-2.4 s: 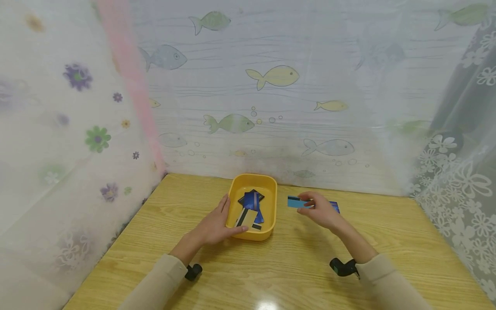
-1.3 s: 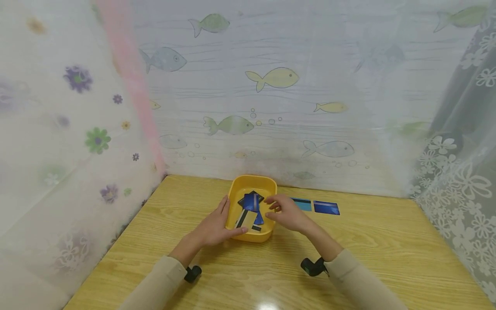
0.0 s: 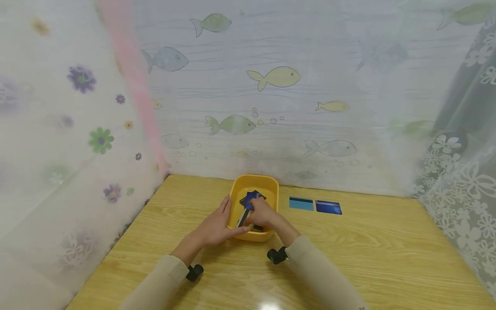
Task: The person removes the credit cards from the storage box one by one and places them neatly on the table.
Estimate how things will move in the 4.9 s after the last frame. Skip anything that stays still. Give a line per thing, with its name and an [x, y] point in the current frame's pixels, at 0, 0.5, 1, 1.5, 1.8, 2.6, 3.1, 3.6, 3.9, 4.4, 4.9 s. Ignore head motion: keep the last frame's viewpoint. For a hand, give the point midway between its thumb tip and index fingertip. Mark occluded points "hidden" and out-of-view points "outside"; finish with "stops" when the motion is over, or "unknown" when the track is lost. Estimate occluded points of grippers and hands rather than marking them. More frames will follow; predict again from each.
beige card with black stripe: [246, 220] [247, 219] [245, 217] [243, 215] [247, 213] [261, 213] [267, 215] [268, 215] [270, 214] [272, 212] [289, 210]
right hand: [244, 213] [244, 219] [244, 212] [245, 205] [248, 202] [264, 203] [270, 205] [275, 206] [276, 206] [281, 206] [298, 203]

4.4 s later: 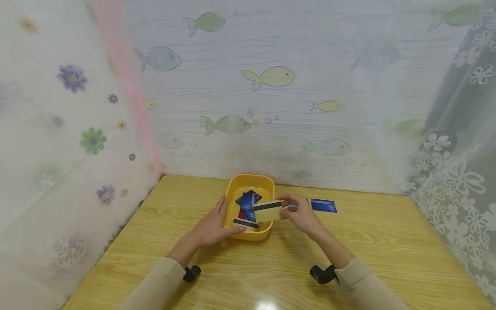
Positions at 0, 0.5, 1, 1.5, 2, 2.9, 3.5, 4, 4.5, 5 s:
beige card with black stripe: [268, 211] [285, 209] [309, 209] [328, 209] [345, 207] [352, 206] stops
right hand: [276, 205] [294, 202] [317, 203] [336, 203] [353, 202] [357, 202] [356, 204] [357, 205] [359, 208] [353, 202]

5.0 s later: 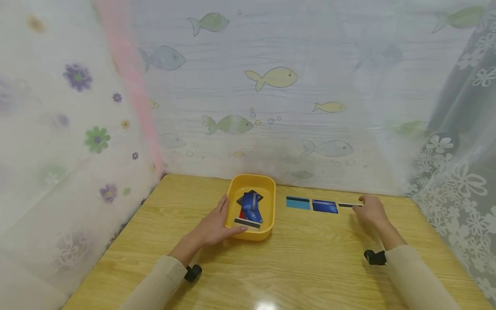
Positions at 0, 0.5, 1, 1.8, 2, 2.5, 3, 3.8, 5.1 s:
right hand: [355, 203] [333, 200] [312, 198] [285, 200] [278, 201] [263, 203] [250, 203] [247, 199] [246, 202]

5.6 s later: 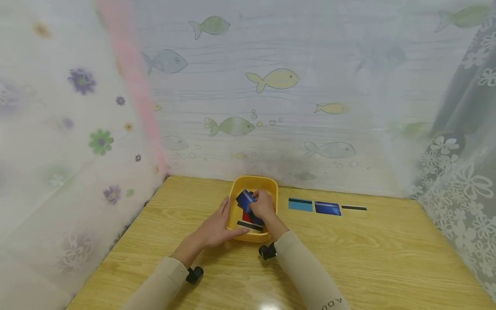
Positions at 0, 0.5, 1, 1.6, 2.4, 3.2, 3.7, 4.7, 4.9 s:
dark blue card with pale stripe: [247, 201] [249, 199] [249, 196] [257, 194] [271, 196] [282, 197] [290, 199] [300, 217] [301, 219]
right hand: [249, 201] [251, 193] [252, 190] [261, 189] [274, 190] [285, 193] [295, 195] [305, 213] [306, 216]

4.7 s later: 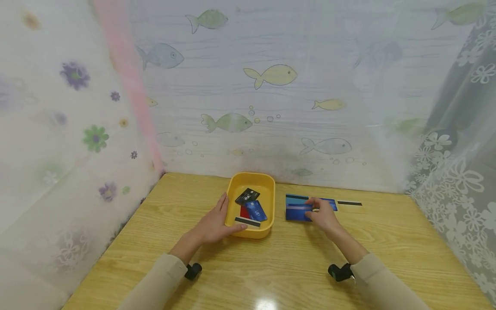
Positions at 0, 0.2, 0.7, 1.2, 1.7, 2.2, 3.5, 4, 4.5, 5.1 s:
right hand: [302, 209] [303, 211] [301, 212] [299, 212] [298, 212] [298, 212] [278, 203] [264, 207] [255, 210] [245, 224]

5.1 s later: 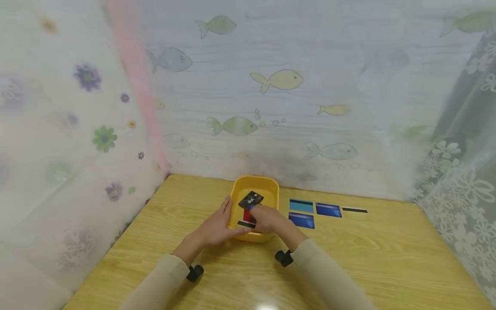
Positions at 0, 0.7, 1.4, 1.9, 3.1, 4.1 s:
beige card with black stripe: [249, 226] [247, 226] [251, 213] [260, 211] [286, 210] [311, 217]
right hand: [248, 227] [248, 226] [252, 206] [261, 205] [290, 203] [316, 211]

